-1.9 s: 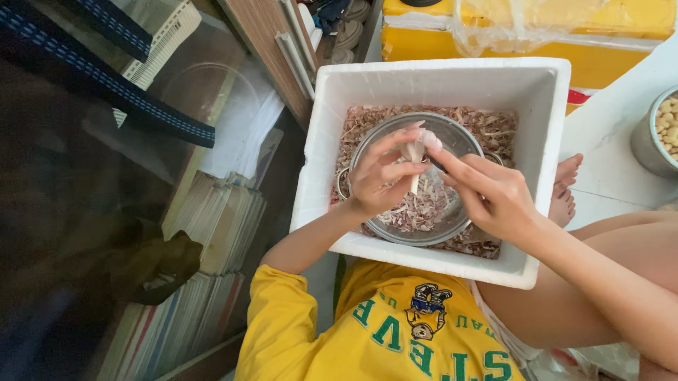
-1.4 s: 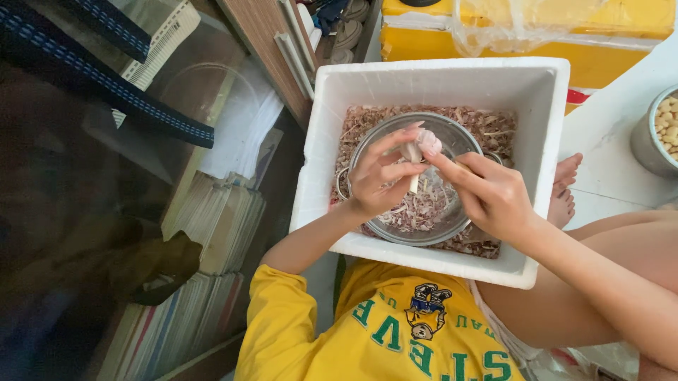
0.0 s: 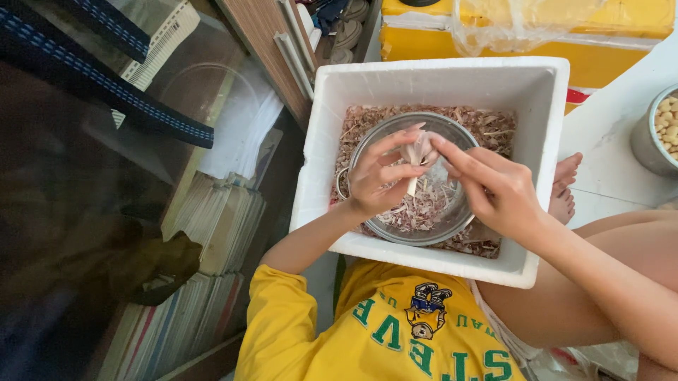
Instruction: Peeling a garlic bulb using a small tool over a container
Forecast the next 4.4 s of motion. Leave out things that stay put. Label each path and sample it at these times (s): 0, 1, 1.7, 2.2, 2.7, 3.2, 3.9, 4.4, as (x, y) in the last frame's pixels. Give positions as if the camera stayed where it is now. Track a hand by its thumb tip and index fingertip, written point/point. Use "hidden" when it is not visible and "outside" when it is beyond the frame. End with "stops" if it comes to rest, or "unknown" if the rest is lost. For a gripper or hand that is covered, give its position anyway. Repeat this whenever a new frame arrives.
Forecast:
small wooden-handled knife: hidden (445, 165) (444, 166) (450, 163) (455, 171) (454, 172) (467, 155) (463, 152)
left hand: (423, 170)/(425, 172) (420, 166)/(400, 151) (424, 163)/(406, 155) (419, 159)/(411, 145) (422, 141)/(441, 124) (431, 171)/(446, 142) (429, 156)/(434, 125) (428, 172)/(425, 125)
right hand: (455, 165)/(436, 140) (451, 170)/(436, 140) (459, 167)/(434, 147) (458, 165)/(437, 136) (434, 187)/(454, 119) (435, 180)/(479, 98) (452, 166)/(466, 96) (469, 160)/(467, 104)

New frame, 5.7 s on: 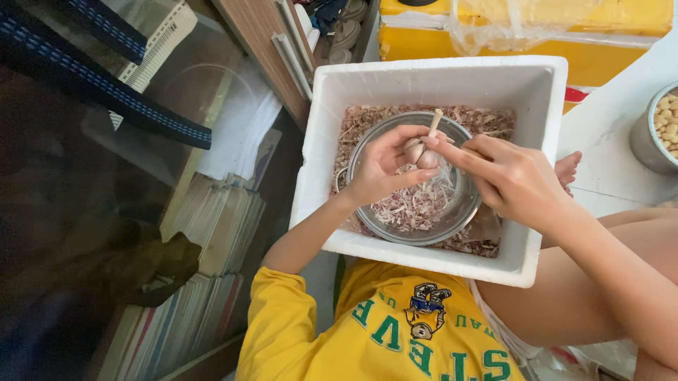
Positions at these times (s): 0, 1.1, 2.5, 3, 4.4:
small wooden-handled knife: hidden (471, 143) (459, 150) (456, 149) (454, 156)
right hand: (481, 173)/(436, 140) (497, 156)/(453, 121) (464, 156)/(466, 101) (466, 156)/(454, 110) (463, 163)/(451, 112)

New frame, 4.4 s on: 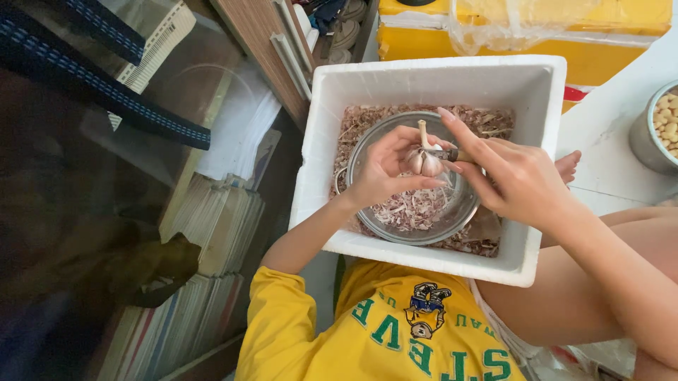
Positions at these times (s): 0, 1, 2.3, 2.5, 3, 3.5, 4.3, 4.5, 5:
small wooden-handled knife: (453, 156) (455, 155) (454, 153) (458, 153) (467, 153) (484, 139) (476, 133) (454, 153) (456, 158)
left hand: (433, 189)/(431, 142) (433, 194)/(431, 148) (430, 194)/(430, 147) (430, 194)/(428, 150) (429, 197)/(428, 152) (433, 205)/(438, 156) (431, 194)/(432, 148) (427, 190)/(425, 140) (428, 187)/(426, 141)
right hand: (462, 163)/(450, 112) (466, 164)/(451, 112) (469, 160)/(447, 117) (477, 169)/(436, 141) (477, 168)/(436, 142) (497, 154)/(455, 128) (490, 140)/(472, 107) (473, 166)/(447, 125) (465, 169)/(458, 110)

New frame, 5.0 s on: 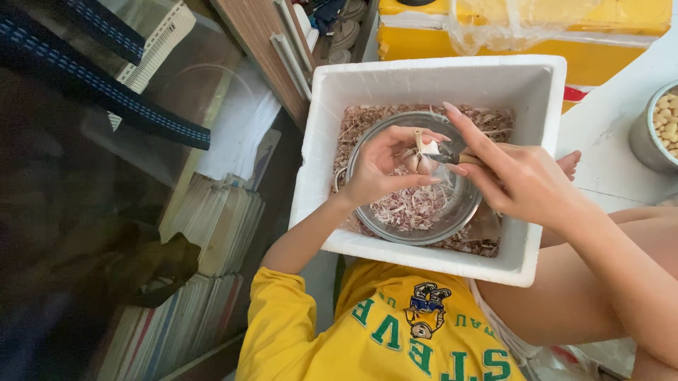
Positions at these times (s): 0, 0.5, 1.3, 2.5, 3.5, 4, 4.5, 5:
right hand: (465, 169)/(457, 110) (464, 169)/(451, 117) (483, 170)/(437, 149) (473, 170)/(432, 141) (470, 171)/(429, 141) (469, 167)/(443, 127) (479, 176)/(436, 148) (481, 178)/(433, 153)

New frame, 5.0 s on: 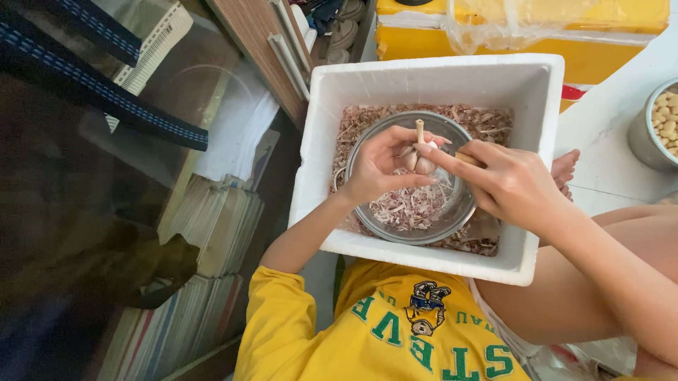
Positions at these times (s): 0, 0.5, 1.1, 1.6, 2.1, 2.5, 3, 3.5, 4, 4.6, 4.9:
garlic bulb with stem: (420, 158) (420, 158) (379, 151) (406, 153) (416, 155) stops
small wooden-handled knife: (461, 157) (463, 157) (417, 146) (449, 148) (446, 150) (443, 151) stops
left hand: (425, 189)/(426, 140) (426, 188)/(424, 140) (392, 176)/(382, 129) (414, 181)/(411, 133) (418, 184)/(418, 139) (417, 179)/(420, 131) (419, 183)/(419, 131) (421, 182)/(420, 133) (418, 183)/(417, 133) (424, 179)/(416, 140) (423, 180)/(413, 141)
right hand: (479, 177)/(431, 153) (473, 174)/(428, 147) (436, 157)/(392, 143) (463, 156)/(419, 145) (484, 162)/(444, 135) (473, 171)/(430, 137) (461, 164)/(435, 120) (462, 165)/(434, 123) (461, 166)/(432, 129) (454, 166)/(443, 116) (455, 164)/(442, 117)

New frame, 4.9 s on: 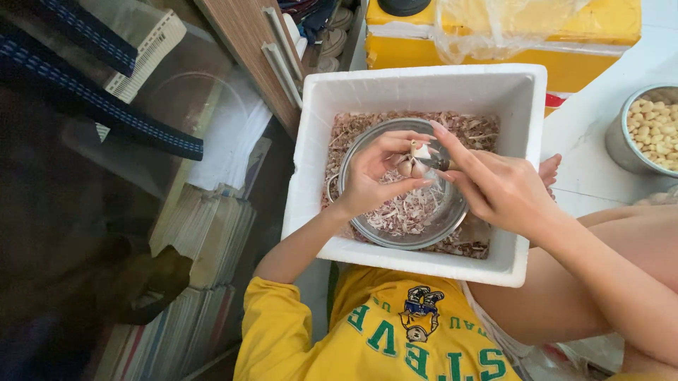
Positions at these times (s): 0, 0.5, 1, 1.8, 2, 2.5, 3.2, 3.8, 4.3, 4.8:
small wooden-handled knife: (445, 165) (449, 174) (458, 164) (446, 167) (445, 169) (460, 163) (462, 164) (466, 162) (444, 167) (459, 163)
right hand: (455, 173)/(443, 127) (466, 179)/(429, 150) (472, 181)/(427, 160) (466, 174)/(438, 135) (473, 174)/(433, 145) (476, 176)/(428, 156) (474, 181)/(427, 152) (476, 177)/(430, 150) (474, 183)/(434, 146) (471, 180)/(425, 156)

